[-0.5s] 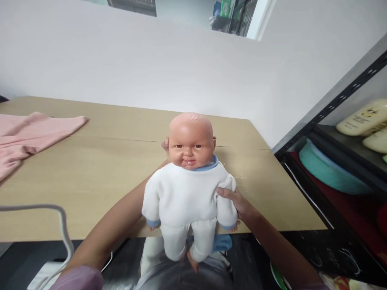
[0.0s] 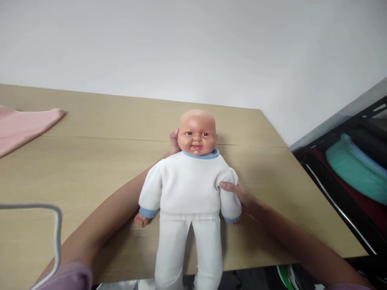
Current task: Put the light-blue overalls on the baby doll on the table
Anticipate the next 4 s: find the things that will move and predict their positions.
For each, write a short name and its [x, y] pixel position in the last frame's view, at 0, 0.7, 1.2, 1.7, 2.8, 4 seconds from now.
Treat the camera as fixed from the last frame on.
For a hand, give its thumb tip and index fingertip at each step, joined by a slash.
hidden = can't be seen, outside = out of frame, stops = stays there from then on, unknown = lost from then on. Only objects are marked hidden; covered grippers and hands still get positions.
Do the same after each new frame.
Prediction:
baby doll in white clothes: [190, 193] [188, 177] [188, 174] [188, 170] stops
right hand: [218, 184]/[212, 175] [221, 177]/[226, 162] [219, 180]/[224, 164] stops

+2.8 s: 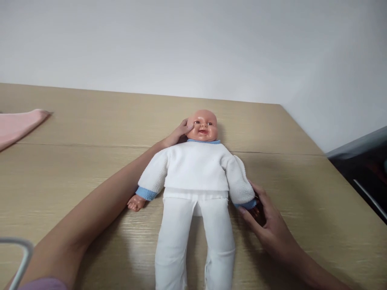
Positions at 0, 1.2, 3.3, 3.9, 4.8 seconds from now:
baby doll in white clothes: [197, 179] [196, 178] [195, 150] stops
left hand: [194, 123]/[198, 121] [200, 138]/[197, 121] outside unknown
right hand: [240, 207]/[243, 182] [240, 206]/[243, 183] [259, 280]/[255, 275] unknown

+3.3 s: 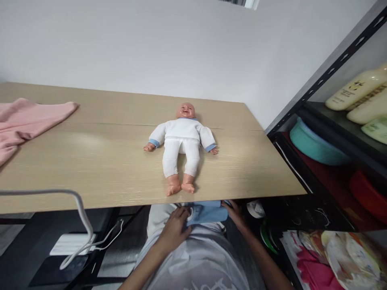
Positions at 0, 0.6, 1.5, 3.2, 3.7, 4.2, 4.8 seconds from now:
light-blue overalls: [207, 213] [208, 205] [180, 144] [179, 133] [184, 137] [189, 136] [193, 137]
left hand: [189, 227]/[192, 218] [212, 211]/[207, 166] [162, 74]/[160, 89] [175, 116]/[181, 116] [177, 118]/[177, 125] unknown
right hand: [219, 198]/[219, 200] [211, 172]/[212, 171] [195, 136]/[194, 132] unknown

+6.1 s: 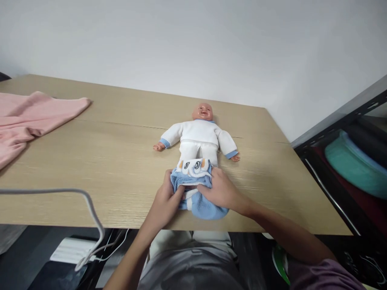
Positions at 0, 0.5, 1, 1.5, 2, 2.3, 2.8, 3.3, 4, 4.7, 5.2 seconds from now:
light-blue overalls: [197, 187] [192, 200] [192, 204] [192, 202] [193, 198] [191, 193] [197, 177] [202, 180] [209, 185] [211, 185] [212, 182]
left hand: [184, 183]/[181, 179] [181, 197]/[179, 197] [180, 203]/[178, 202] [178, 201]/[173, 191] [179, 197]/[177, 185] [177, 189]/[176, 179] [186, 184]/[183, 177] [187, 161]/[185, 149] [204, 182]/[212, 174] [205, 182]/[216, 177] [211, 172]/[214, 173]
right hand: [196, 184]/[191, 177] [192, 198]/[190, 186] [192, 204]/[191, 193] [195, 204]/[194, 194] [195, 199]/[193, 181] [195, 196]/[194, 188] [201, 182]/[197, 165] [217, 180]/[208, 171] unknown

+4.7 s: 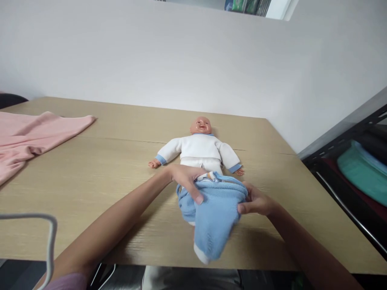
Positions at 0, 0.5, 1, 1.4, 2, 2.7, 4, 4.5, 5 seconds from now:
light-blue overalls: [212, 208] [213, 204] [209, 193] [211, 192] [215, 201] [214, 218] [214, 201] [212, 202] [207, 183]
left hand: [204, 206]/[218, 197] [211, 193]/[215, 193] [208, 189]/[210, 193] [217, 188]/[211, 194] [211, 223]/[218, 211] [211, 214]/[211, 203] [213, 201]/[212, 197] [194, 203]/[197, 192] [190, 163]/[188, 162]
right hand: [238, 212]/[231, 204] [238, 222]/[215, 201] [236, 197]/[225, 196] [227, 199]/[218, 184] [218, 210]/[216, 198] [231, 230]/[233, 222] [233, 207]/[233, 200] [236, 197]/[236, 196] [222, 163]/[223, 163]

